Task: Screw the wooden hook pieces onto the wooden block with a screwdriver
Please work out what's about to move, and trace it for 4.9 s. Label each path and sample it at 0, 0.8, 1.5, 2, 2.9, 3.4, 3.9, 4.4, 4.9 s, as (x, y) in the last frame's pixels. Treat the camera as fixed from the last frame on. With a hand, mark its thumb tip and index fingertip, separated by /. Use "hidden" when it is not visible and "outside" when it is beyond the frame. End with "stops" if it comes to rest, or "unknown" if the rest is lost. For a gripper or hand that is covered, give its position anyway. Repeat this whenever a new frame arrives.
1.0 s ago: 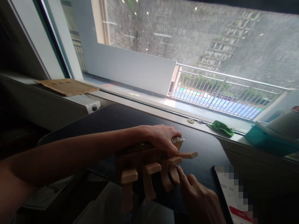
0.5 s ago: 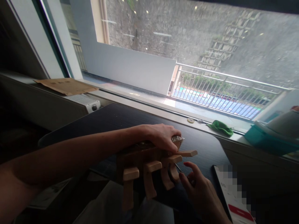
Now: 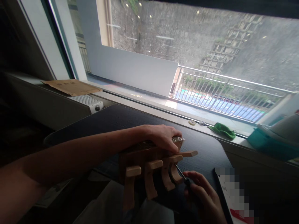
wooden block with four hooks: (150, 160) (148, 158) (146, 154) (147, 156) hidden hidden (147, 156) (147, 158) (148, 160)
black-handled screwdriver: (188, 182) (190, 184) (189, 183) (189, 180) (195, 182) (191, 180) (188, 178) (188, 181) (193, 186)
left hand: (175, 153)/(180, 143) (172, 146)/(178, 140) (170, 141)/(176, 137) (171, 143)/(176, 139) unknown
right hand: (191, 182)/(186, 175) (193, 194)/(190, 177) (190, 191)/(185, 174) (200, 190)/(183, 176) (200, 193)/(192, 176) (197, 191)/(188, 173) (197, 192)/(183, 175) (198, 193)/(185, 177) (192, 189)/(188, 178)

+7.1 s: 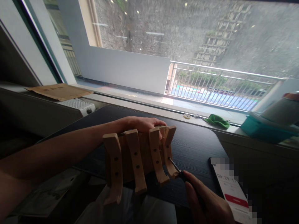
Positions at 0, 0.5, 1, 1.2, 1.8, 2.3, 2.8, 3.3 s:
wooden block with four hooks: (138, 155) (137, 157) (135, 159) (137, 158) (138, 161) stops
black-handled screwdriver: (184, 177) (183, 179) (183, 181) (181, 184) (186, 182) (184, 184) (183, 180) (185, 178)

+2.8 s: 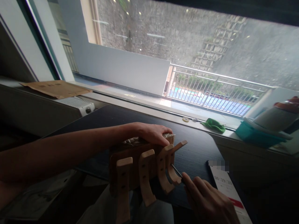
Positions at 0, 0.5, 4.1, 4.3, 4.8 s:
right hand: (191, 190)/(183, 175) (188, 182)/(185, 177) (194, 190)/(188, 184) (194, 191)/(189, 181) (191, 192)/(187, 183)

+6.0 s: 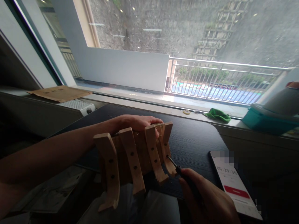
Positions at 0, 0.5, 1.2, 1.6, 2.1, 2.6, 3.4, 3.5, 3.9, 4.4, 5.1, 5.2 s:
wooden block with four hooks: (136, 154) (137, 156) (137, 150) (137, 150) (137, 152) (137, 151) (136, 152) (136, 152) (136, 153) (138, 151) (137, 148) (137, 148)
black-handled screwdriver: (181, 173) (179, 174) (178, 168) (177, 168) (178, 165) (174, 162) (176, 165) (177, 164) (173, 161) (179, 168) stops
right hand: (184, 185)/(183, 172) (184, 187)/(176, 179) (181, 176)/(175, 162) (179, 171)/(174, 160) (176, 164)/(172, 160) (177, 169)/(170, 159) (174, 162)/(169, 160) (174, 163)/(171, 160) (178, 168)/(170, 159) (177, 173)/(178, 157) (183, 181)/(178, 165) (182, 179)/(176, 163)

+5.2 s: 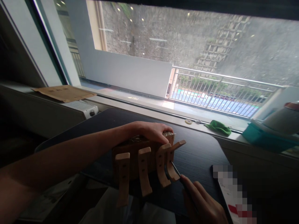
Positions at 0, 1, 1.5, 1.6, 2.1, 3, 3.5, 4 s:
black-handled screwdriver: (184, 182) (181, 178) (181, 175) (183, 177) (180, 173) (185, 177) (182, 176) (186, 179)
right hand: (187, 195)/(182, 177) (185, 191)/(181, 173) (187, 185)/(180, 171) (187, 184)/(181, 171) (184, 182)/(179, 171) (183, 175)/(179, 174) (185, 182)/(180, 173) (189, 184)/(186, 174)

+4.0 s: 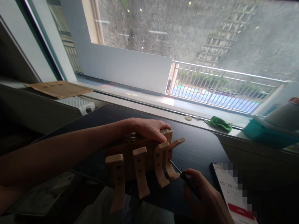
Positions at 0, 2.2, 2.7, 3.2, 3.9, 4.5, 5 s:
black-handled screwdriver: (185, 178) (204, 185) (184, 181) (182, 180) (186, 177) (186, 176) (184, 179)
right hand: (187, 183)/(184, 172) (203, 197)/(203, 185) (188, 195)/(181, 181) (189, 194)/(178, 181) (187, 183)/(184, 172) (187, 178)/(184, 172) (184, 179)/(179, 174)

